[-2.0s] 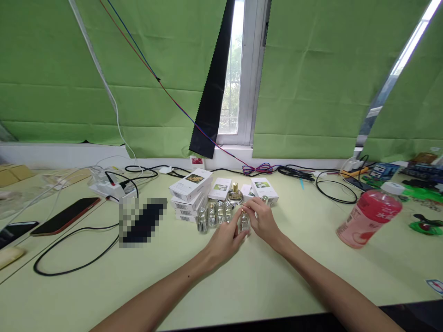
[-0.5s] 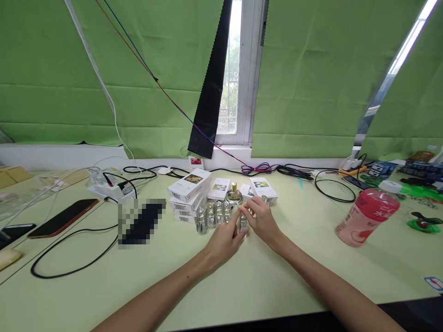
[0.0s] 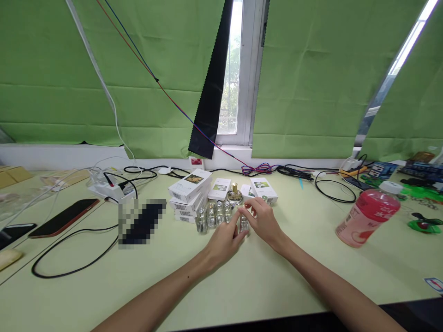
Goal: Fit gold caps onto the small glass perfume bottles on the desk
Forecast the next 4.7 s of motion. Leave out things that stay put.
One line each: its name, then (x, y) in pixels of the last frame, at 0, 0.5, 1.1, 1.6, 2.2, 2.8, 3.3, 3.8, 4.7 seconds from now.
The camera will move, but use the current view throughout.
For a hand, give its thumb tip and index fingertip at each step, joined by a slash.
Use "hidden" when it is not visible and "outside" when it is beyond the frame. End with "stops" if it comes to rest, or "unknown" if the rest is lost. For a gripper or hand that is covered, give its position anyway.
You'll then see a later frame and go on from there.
left hand: (247, 231)/(245, 213) (247, 231)/(244, 209) (246, 231)/(244, 210) (246, 231)/(243, 208) (247, 231)/(243, 208) (246, 230)/(245, 217) (244, 228)/(241, 210) (243, 228)/(240, 208) (242, 228)/(238, 207)
right hand: (242, 208)/(244, 211) (245, 205)/(242, 205) (244, 205)/(246, 212) (244, 206)/(246, 212) (244, 205)/(246, 212) (240, 211)/(243, 207) (236, 215)/(249, 218) (234, 216)/(246, 228) (242, 207)/(247, 223)

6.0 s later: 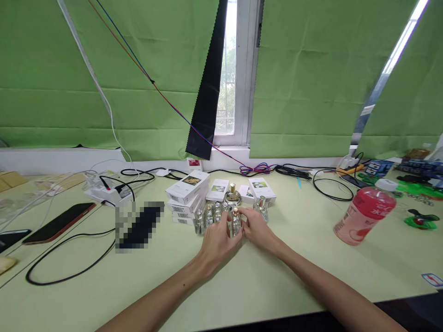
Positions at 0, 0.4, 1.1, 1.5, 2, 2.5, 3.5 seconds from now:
small glass perfume bottle: (235, 222) (234, 222) (237, 221) (238, 219) (237, 216) (243, 214) (243, 214)
small glass perfume bottle: (199, 223) (199, 223) (199, 223) (199, 223) (199, 223) (198, 219) (207, 218)
left hand: (239, 229)/(232, 224) (237, 229)/(230, 230) (242, 229)/(234, 233) (238, 222)/(234, 225) (229, 213)/(224, 223) (205, 218)/(199, 207) (215, 227)/(214, 210)
right hand: (243, 220)/(232, 212) (244, 220)/(238, 203) (247, 217)/(238, 206) (249, 210)/(242, 205) (237, 221)/(234, 222) (232, 231)/(228, 235) (236, 227)/(233, 231)

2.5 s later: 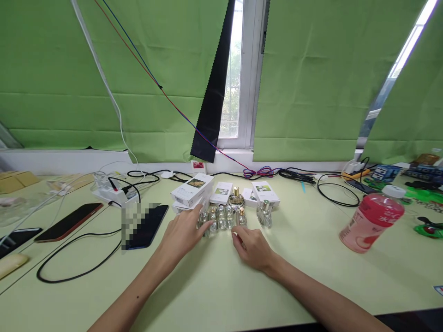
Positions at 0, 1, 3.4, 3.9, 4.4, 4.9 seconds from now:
small glass perfume bottle: (204, 221) (212, 221) (218, 225) stops
small glass perfume bottle: (213, 219) (220, 219) (224, 220) stops
small glass perfume bottle: (221, 218) (228, 217) (232, 215) stops
small glass perfume bottle: (229, 216) (235, 215) (240, 213) stops
left hand: (210, 221)/(204, 210) (219, 229)/(218, 213) (229, 197)/(227, 190) (224, 196)/(223, 191) (226, 199)/(222, 193) (216, 211)/(220, 204)

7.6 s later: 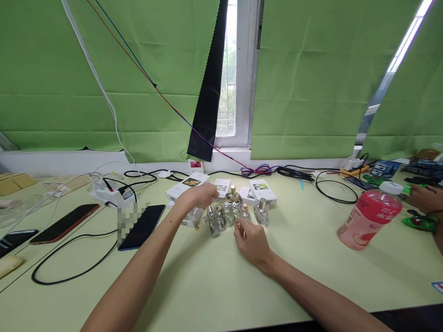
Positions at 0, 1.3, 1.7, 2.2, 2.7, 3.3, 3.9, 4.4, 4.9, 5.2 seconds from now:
small glass perfume bottle: (245, 216) (244, 219) (246, 218) (246, 218) (245, 222) (244, 222) (243, 223) stops
left hand: (206, 205)/(218, 200) (235, 217)/(240, 218) (251, 226)/(241, 235) (250, 222)/(244, 232) (245, 227)/(243, 231) stops
right hand: (238, 226)/(235, 229) (251, 212)/(248, 202) (255, 206)/(250, 195) (255, 205)/(249, 194) (255, 204)/(255, 194) (253, 207)/(250, 199) (250, 209)/(245, 201) (248, 212)/(242, 205) (247, 214)/(243, 205) (246, 216)/(244, 205)

